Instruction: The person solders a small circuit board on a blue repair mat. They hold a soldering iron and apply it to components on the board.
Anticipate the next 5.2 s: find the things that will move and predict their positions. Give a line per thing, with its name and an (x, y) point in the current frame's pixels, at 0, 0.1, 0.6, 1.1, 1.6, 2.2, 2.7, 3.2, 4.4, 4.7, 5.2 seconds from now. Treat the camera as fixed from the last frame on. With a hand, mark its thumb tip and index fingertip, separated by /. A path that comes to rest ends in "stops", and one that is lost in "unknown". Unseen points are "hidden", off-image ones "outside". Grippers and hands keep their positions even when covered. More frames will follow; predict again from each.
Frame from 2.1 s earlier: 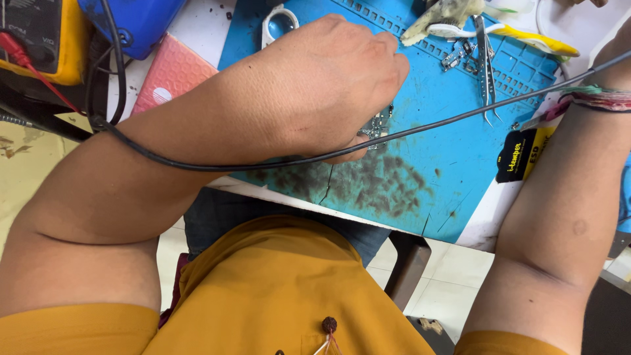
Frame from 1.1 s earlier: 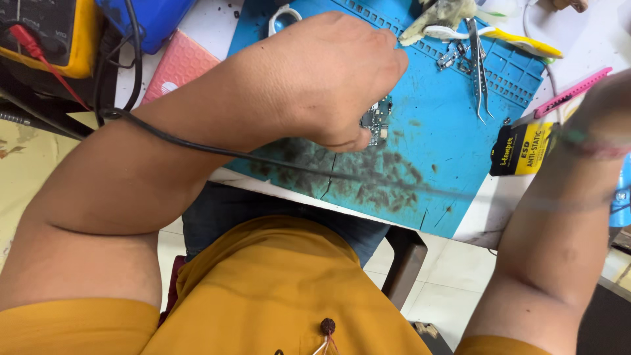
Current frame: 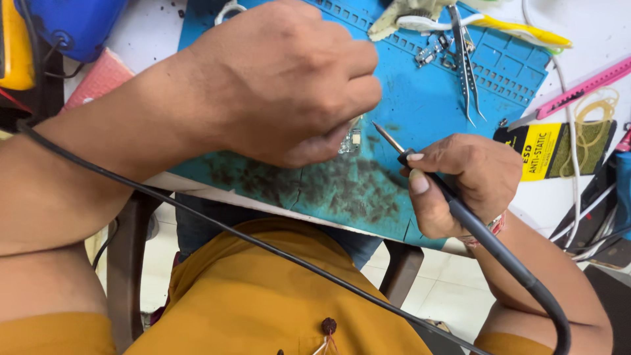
soldering iron with dark grey handle: (463, 215) (464, 216) (452, 214) (451, 208) (449, 206) stops
small green circuit board: (343, 128) (345, 128) (351, 129) (355, 125) stops
left hand: (342, 123)/(332, 102) (329, 134)/(321, 113) (323, 146)/(311, 137) (327, 143)/(309, 136) (326, 144)/(312, 138) (333, 143)/(315, 138) (329, 144)/(316, 138) stops
right hand: (419, 165)/(428, 163) (421, 166)/(429, 165) (408, 172)/(415, 171) (407, 170)/(416, 170) (404, 168)/(412, 167) stops

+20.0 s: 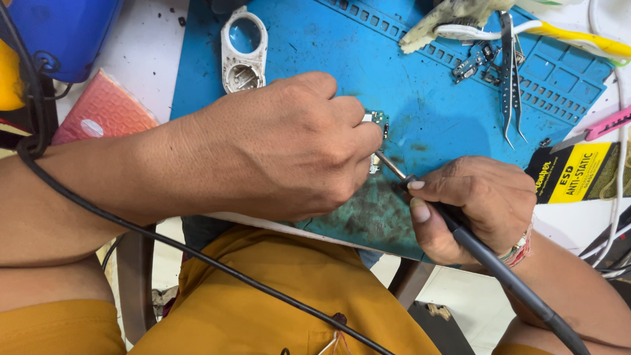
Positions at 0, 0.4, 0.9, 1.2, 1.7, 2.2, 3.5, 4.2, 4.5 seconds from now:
soldering iron with dark grey handle: (462, 236) (471, 236) (501, 226) (498, 207) (485, 213) (491, 213) (489, 213) (486, 230) (472, 232)
small green circuit board: (370, 142) (368, 145) (364, 150) (364, 144) (356, 127) (358, 131) (362, 132) (363, 138) (373, 137)
left hand: (337, 170)/(321, 154) (337, 172)/(327, 156) (314, 175)/(370, 125) (338, 168)/(337, 111) (340, 151)/(356, 81) (310, 165)/(391, 104) (332, 164)/(364, 87) (316, 156)/(343, 94) (335, 165)/(340, 96)
right hand: (417, 190)/(427, 188) (432, 188)/(441, 184) (465, 167)/(481, 160) (467, 151)/(477, 147) (453, 165)/(458, 155) (460, 162)/(470, 162) (460, 165)/(469, 167) (456, 172)/(473, 165) (432, 176)/(449, 175)

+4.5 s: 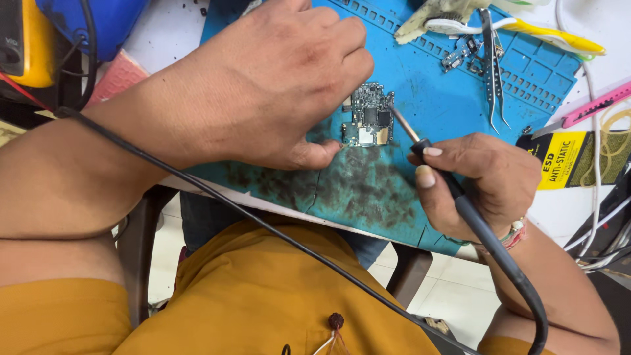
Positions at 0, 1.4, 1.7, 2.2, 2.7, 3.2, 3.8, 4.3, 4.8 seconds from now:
soldering iron with dark grey handle: (463, 205) (435, 199) stops
left hand: (334, 145)/(337, 76) (316, 133)/(306, 120) (316, 133)/(303, 123) (316, 132)/(307, 120) (316, 133)/(309, 119) (316, 132)/(307, 119) (313, 132)/(305, 121) stops
right hand: (424, 155)/(439, 152) (394, 170)/(410, 163) stops

